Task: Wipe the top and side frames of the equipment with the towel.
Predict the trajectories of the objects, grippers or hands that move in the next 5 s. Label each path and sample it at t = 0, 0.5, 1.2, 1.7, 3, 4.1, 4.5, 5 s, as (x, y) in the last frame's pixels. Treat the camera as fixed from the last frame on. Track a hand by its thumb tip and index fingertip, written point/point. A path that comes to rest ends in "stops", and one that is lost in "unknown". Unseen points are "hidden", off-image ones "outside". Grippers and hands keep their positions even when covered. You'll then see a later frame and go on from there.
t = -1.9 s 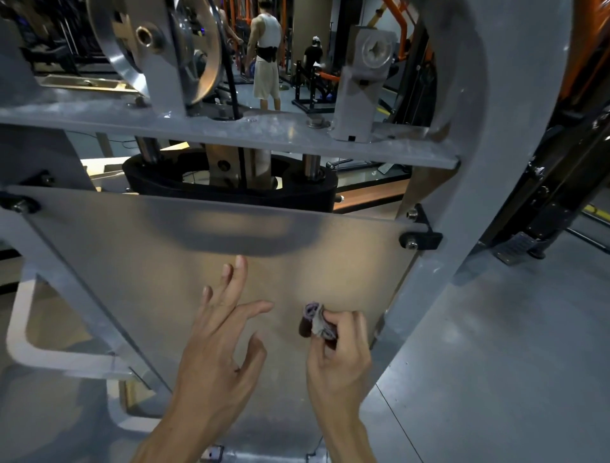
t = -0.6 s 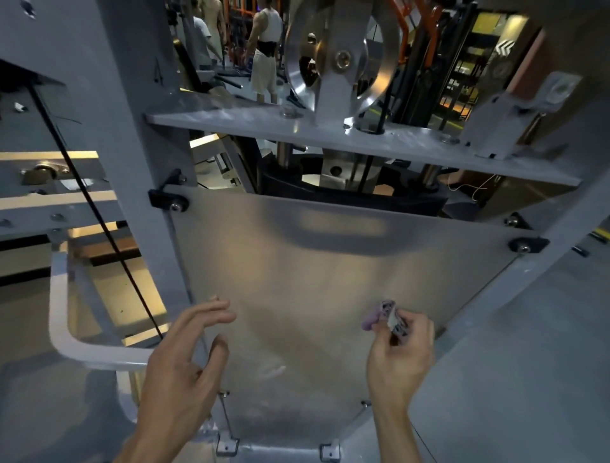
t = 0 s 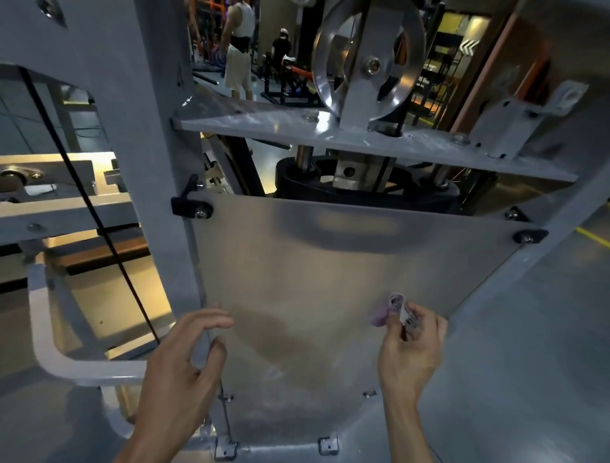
small purple-grey towel: (396, 313) (300, 309) (262, 304) (319, 306) (212, 304) (220, 316) (225, 319) (252, 323)
left hand: (222, 343)/(236, 328) (195, 356)/(207, 342) (199, 367)/(207, 350) (203, 371)/(208, 351) (193, 378)/(198, 364) (204, 372)/(211, 357) (211, 373)/(218, 359) (212, 377)/(219, 363)
right hand: (395, 309)/(403, 308) (301, 303)/(302, 304) (268, 314)/(268, 303) (319, 311)/(320, 309) (215, 304)/(218, 310) (220, 318)/(224, 320) (230, 324)/(230, 320) (253, 323)/(253, 321)

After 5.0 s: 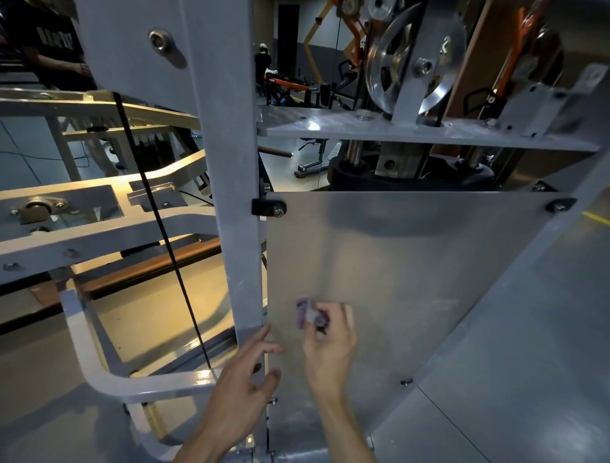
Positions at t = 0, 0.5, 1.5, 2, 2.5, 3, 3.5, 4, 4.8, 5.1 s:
small purple-grey towel: (311, 315) (374, 312) (339, 314) (440, 304) (431, 304) (428, 309) (465, 311) (483, 297) (482, 300) (467, 323)
left hand: (280, 370)/(288, 355) (280, 368)/(288, 354) (284, 365)/(294, 351) (320, 366)/(337, 350) (357, 353)/(378, 335) (385, 342)/(408, 321) (410, 339)/(436, 318) (418, 338)/(440, 321) (413, 354)/(433, 336) (415, 363)/(434, 345)
right hand: (310, 315)/(312, 313) (370, 303)/(376, 306) (339, 312)/(344, 312) (437, 294)/(446, 299) (430, 300)/(434, 298) (428, 314)/(435, 307) (459, 307)/(470, 313) (481, 302)/(493, 301) (481, 301)/(487, 301) (462, 324)/(473, 326)

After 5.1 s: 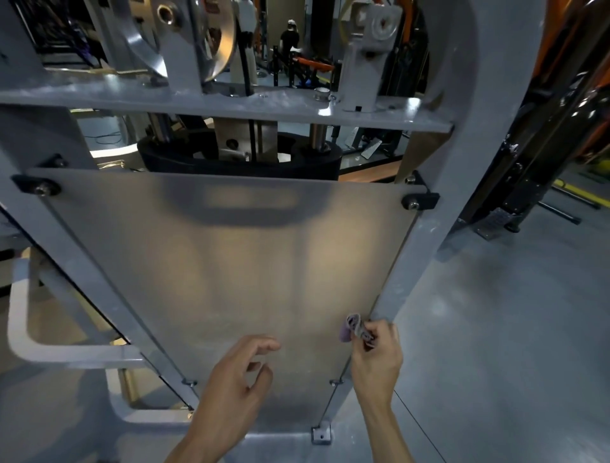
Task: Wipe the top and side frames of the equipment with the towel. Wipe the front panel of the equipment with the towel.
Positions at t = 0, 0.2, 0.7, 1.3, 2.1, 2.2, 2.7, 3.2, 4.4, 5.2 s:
small purple-grey towel: (356, 330) (384, 293) (365, 334) (364, 326) (345, 309) (342, 317) (341, 324) (332, 346) (323, 346) (322, 346)
left hand: (263, 367)/(281, 351) (247, 375)/(265, 360) (191, 412)/(203, 402) (235, 390)/(253, 373) (278, 328)/(286, 307) (278, 328)/(285, 305) (281, 328)/(285, 305) (279, 337)/(284, 311) (278, 342)/(287, 314) (276, 352)/(284, 330)
right hand: (355, 331)/(358, 334) (383, 298)/(390, 295) (362, 333)/(364, 334) (366, 324)/(370, 323) (350, 312)/(347, 304) (347, 319)/(343, 311) (346, 325)/(340, 327) (336, 347)/(332, 346) (330, 350)/(324, 348) (326, 346)/(322, 349)

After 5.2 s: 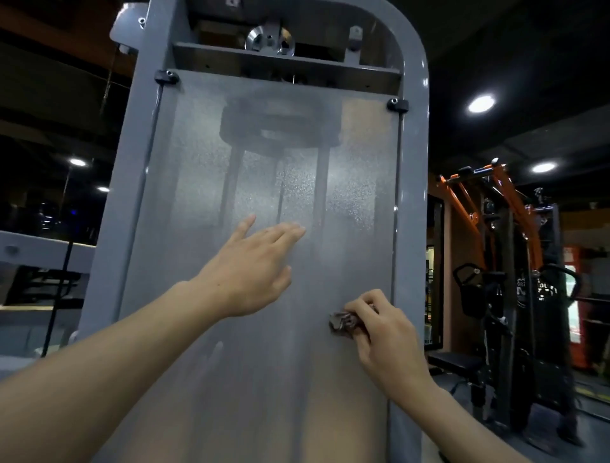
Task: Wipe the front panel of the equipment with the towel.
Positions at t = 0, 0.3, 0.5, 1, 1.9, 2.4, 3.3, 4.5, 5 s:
small purple-grey towel: (345, 323) (345, 243) (344, 224) (318, 300) (301, 244) (291, 223) (254, 219) (218, 204) (206, 195)
left hand: (290, 261)/(303, 220) (263, 289)/(279, 250) (248, 300)/(263, 262) (231, 320)/(247, 284) (216, 315)/(235, 282) (201, 322)/(221, 288) (161, 315)/(183, 281) (131, 324)/(151, 286) (128, 335)/(146, 294)
right hand: (351, 333)/(346, 319) (345, 244)/(347, 235) (344, 222)/(345, 212) (326, 300)/(325, 290) (303, 247)/(303, 239) (288, 220)/(300, 222) (248, 219)/(270, 217) (214, 201)/(231, 200) (200, 190)/(219, 189)

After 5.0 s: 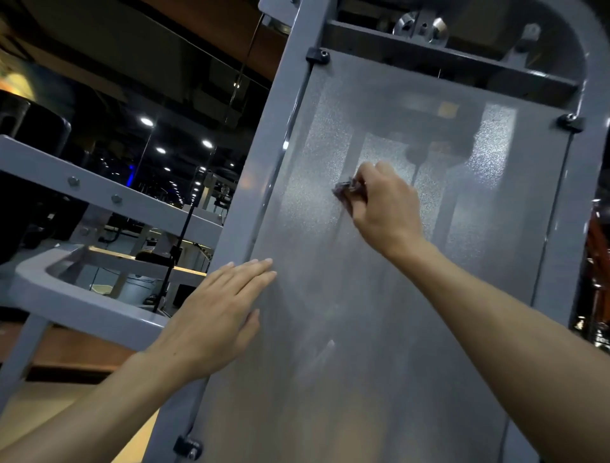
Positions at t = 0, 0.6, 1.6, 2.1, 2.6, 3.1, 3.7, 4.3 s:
small purple-grey towel: (347, 189) (294, 221) (267, 185) (269, 204) (253, 246) (247, 264) (230, 308) (232, 310)
left hand: (253, 315)/(269, 277) (245, 319)/(262, 289) (230, 324)/(252, 308) (230, 336)/(248, 308) (216, 380)/(225, 340) (202, 417)/(208, 371) (199, 425)/(210, 381) (204, 422)/(213, 374)
right hand: (342, 183)/(362, 185) (297, 223)/(306, 217) (275, 179)/(281, 182) (269, 201)/(287, 200) (252, 247)/(272, 242) (241, 264)/(263, 260) (240, 312)/(249, 302) (242, 313)/(250, 306)

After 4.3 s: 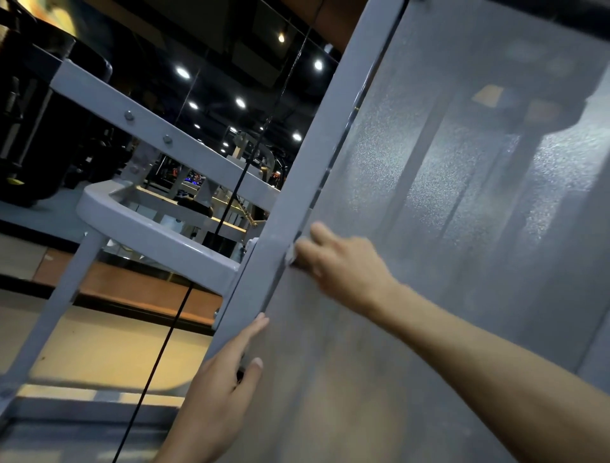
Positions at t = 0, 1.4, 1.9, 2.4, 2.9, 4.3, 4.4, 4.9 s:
small purple-grey towel: (293, 255) (356, 247) (371, 252) (379, 255) (396, 274) (487, 281) (509, 260) (537, 264)
left hand: (260, 353)/(272, 312) (269, 360)/(275, 315) (275, 363)/(284, 319) (277, 365)/(285, 320) (281, 370)/(293, 327) (336, 399)/(371, 365) (348, 411)/(389, 375) (377, 440)/(418, 383)
right hand: (301, 260)/(312, 253) (349, 246)/(368, 247) (364, 253)/(387, 254) (374, 257)/(397, 259) (389, 277)/(410, 277) (481, 285)/(507, 286) (503, 258)/(533, 266) (530, 264)/(556, 267)

